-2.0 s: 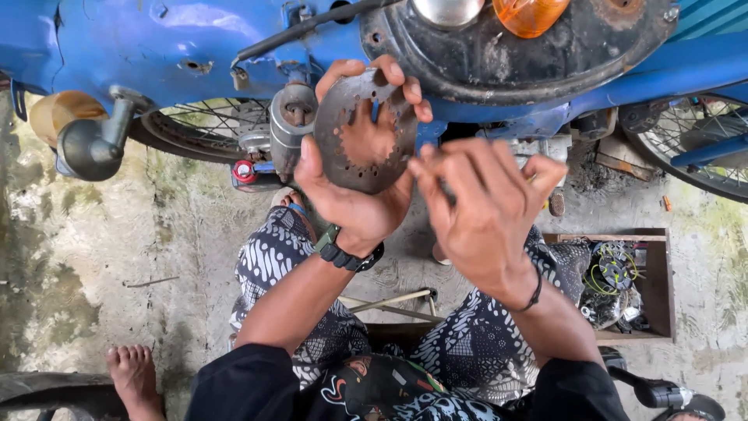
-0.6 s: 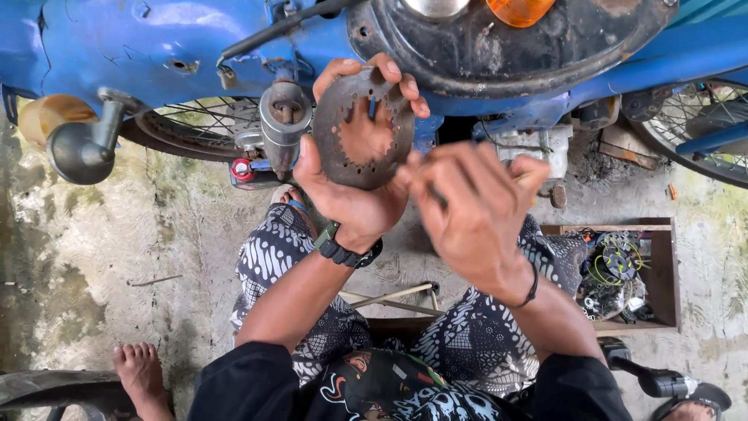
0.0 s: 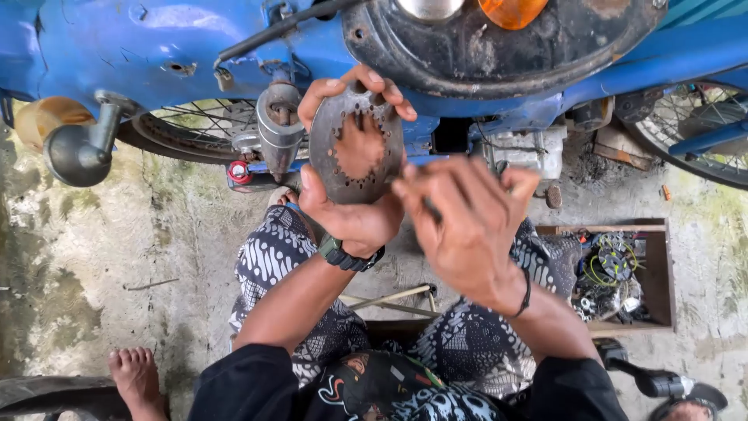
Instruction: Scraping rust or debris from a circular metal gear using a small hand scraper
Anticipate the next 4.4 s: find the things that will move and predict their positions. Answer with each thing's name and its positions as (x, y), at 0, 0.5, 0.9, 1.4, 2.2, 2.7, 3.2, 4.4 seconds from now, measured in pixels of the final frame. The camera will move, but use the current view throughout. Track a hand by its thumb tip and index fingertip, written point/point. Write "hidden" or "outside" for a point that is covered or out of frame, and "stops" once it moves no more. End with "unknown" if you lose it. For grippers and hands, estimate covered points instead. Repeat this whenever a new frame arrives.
rusty metal ring plate with inner teeth: (356, 143) (356, 148) (357, 151) (356, 150) (361, 154) (365, 160) stops
small yellow-handled scraper: (430, 207) (427, 213) (436, 194) (431, 201) (439, 205) (444, 194) (443, 201) (437, 209)
left hand: (308, 172)/(343, 88) (309, 177)/(339, 92) (315, 180)/(342, 98) (315, 186)/(339, 98) (331, 190)/(343, 105) (339, 190)/(347, 115) (340, 199)/(349, 114) (342, 203)/(350, 119)
right hand: (394, 174)/(411, 191) (397, 186)/(406, 188) (402, 165)/(417, 170) (397, 176)/(411, 186) (397, 184)/(418, 194) (405, 173)/(421, 179) (403, 183)/(423, 191) (399, 193)/(417, 199)

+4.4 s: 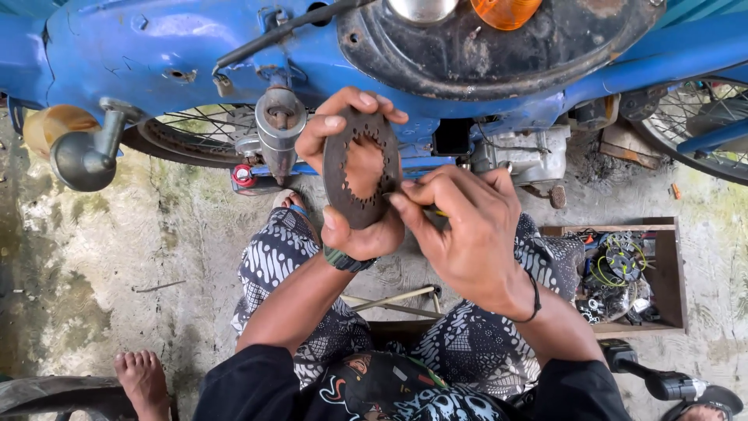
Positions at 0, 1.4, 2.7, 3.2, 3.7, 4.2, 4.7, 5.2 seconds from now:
rusty metal ring plate with inner teeth: (361, 167) (376, 146) (382, 129) (400, 129) (377, 125) (382, 141) (368, 150) (365, 153)
small yellow-handled scraper: (434, 212) (456, 162) (462, 172) (494, 152) (485, 143) (457, 159) (441, 193) (441, 191)
left hand: (336, 207)/(344, 124) (318, 162)/(365, 90) (314, 150)/(346, 46) (339, 133)/(396, 46) (312, 126)/(383, 57) (328, 147)/(390, 77) (317, 167)/(366, 92) (319, 172)/(360, 95)
right hand: (395, 196)/(414, 202) (406, 180)/(433, 124) (427, 157)/(429, 191) (457, 130)/(440, 159) (489, 146)/(478, 128) (418, 160)/(444, 154) (398, 177)/(418, 179) (400, 171)/(425, 181)

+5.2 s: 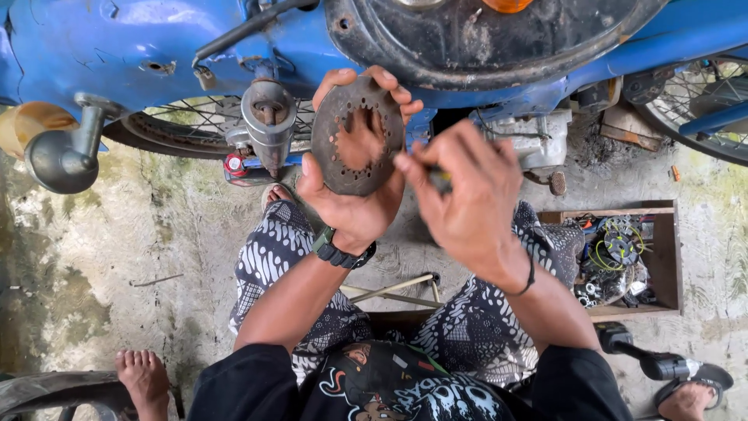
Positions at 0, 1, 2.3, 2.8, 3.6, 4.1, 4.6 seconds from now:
rusty metal ring plate with inner teeth: (358, 136) (361, 136) (360, 142) (351, 132) (351, 174) (371, 282) (381, 317)
small yellow-handled scraper: (438, 175) (442, 164) (431, 182) (453, 155) (430, 213) (466, 295) (454, 353)
left hand: (309, 157)/(351, 73) (313, 156)/(359, 79) (320, 173)/(357, 87) (293, 141)/(351, 69) (296, 186)/(355, 117) (317, 305)/(364, 224) (328, 337)/(365, 266)
right hand: (395, 154)/(421, 165) (400, 150)/(423, 156) (391, 172)/(412, 174) (419, 155)/(437, 143) (392, 201)/(412, 201) (427, 276)/(450, 282) (417, 337)/(438, 342)

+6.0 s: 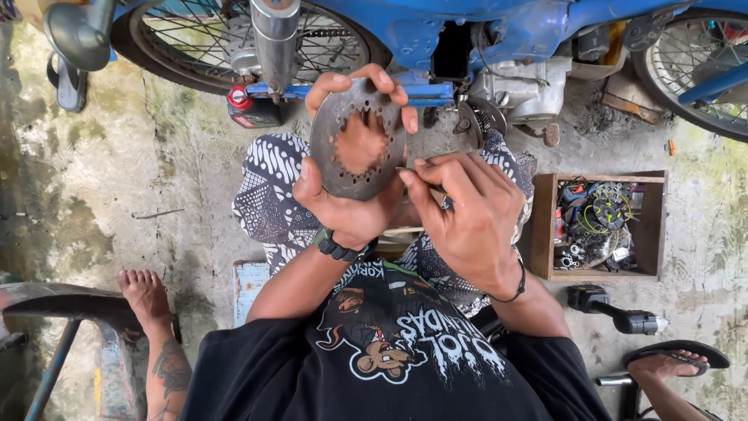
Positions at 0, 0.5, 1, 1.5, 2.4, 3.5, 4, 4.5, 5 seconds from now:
rusty metal ring plate with inner teeth: (358, 140) (355, 143) (379, 147) (444, 155) (552, 165) (638, 218) (615, 183) (559, 156) (527, 140)
small yellow-handled scraper: (435, 187) (429, 198) (447, 206) (492, 217) (567, 238) (620, 293) (607, 258) (582, 222) (550, 206)
left hand: (311, 161)/(347, 84) (307, 166)/(341, 88) (329, 165)/(368, 92) (396, 165)/(444, 105) (510, 161)/(564, 116) (606, 195)/(665, 171) (571, 163)/(635, 139) (514, 139)/(578, 108) (478, 130)/(541, 92)
right hand: (403, 174)/(424, 177) (397, 182)/(418, 187) (416, 186)/(437, 192) (462, 190)/(483, 202) (545, 208)/(564, 225) (611, 265)/(621, 277) (595, 234)/(611, 243) (565, 206)/(584, 212) (532, 186)/(554, 199)

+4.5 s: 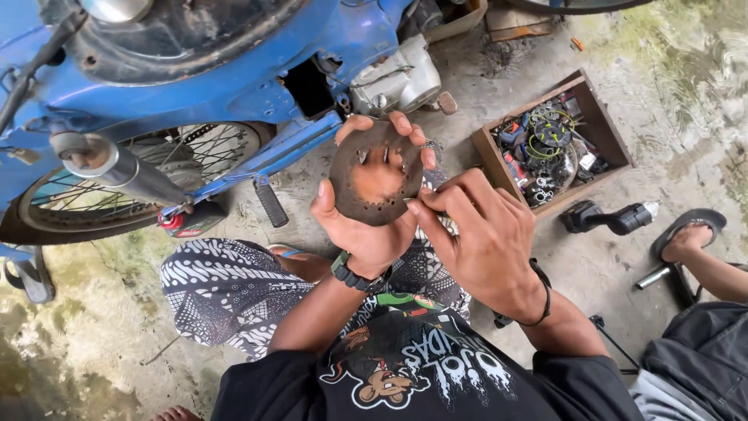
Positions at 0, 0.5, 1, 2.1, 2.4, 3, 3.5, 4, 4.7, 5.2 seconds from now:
rusty metal ring plate with inner teeth: (375, 173) (342, 174) (354, 168) (384, 164) (378, 164) (374, 165) (367, 164) (354, 169) stops
small yellow-handled scraper: (437, 210) (407, 209) (418, 202) hidden hidden hidden hidden hidden hidden hidden
left hand: (326, 183)/(366, 125) (294, 191)/(328, 129) (311, 186)/(342, 124) (337, 180)/(372, 116) (331, 179)/(366, 116) (328, 180)/(360, 118) (319, 178)/(354, 113) (307, 186)/(336, 124) stops
right hand: (417, 203)/(432, 202) (384, 200)/(406, 202) (398, 195)/(415, 197) (404, 207)/(427, 211) (409, 200)/(431, 204) (402, 204)/(426, 209) (404, 195)/(427, 199) (396, 197)/(424, 204) (394, 196)/(419, 200) (386, 209)/(411, 213)

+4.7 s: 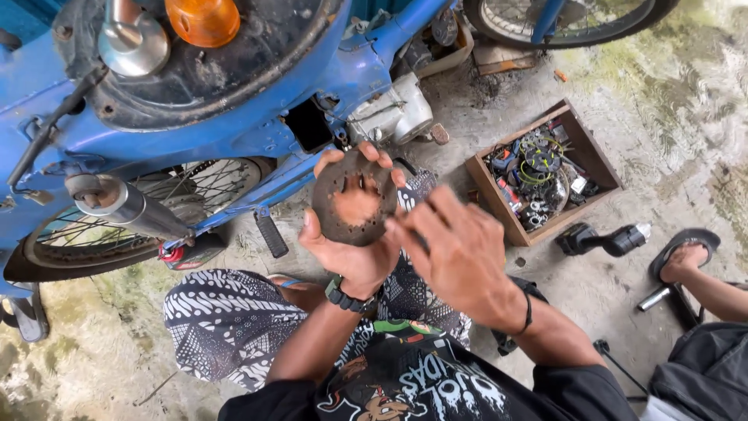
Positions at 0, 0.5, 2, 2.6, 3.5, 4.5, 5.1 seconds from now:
rusty metal ring plate with inner teeth: (354, 198) (353, 197) (345, 199) (338, 198) (338, 195) (333, 191) (332, 190)
left hand: (311, 211)/(342, 157) (308, 213)/(337, 156) (299, 217)/(325, 156) (292, 218)/(317, 159) (292, 210)/(322, 155) (289, 204)/(315, 150) (283, 203)/(315, 148)
right hand: (392, 221)/(415, 224) (385, 235)/(409, 238) (374, 245)/(395, 247) (376, 224)/(398, 226) (383, 214)/(402, 211) (368, 223)/(385, 220) (375, 199)/(397, 198)

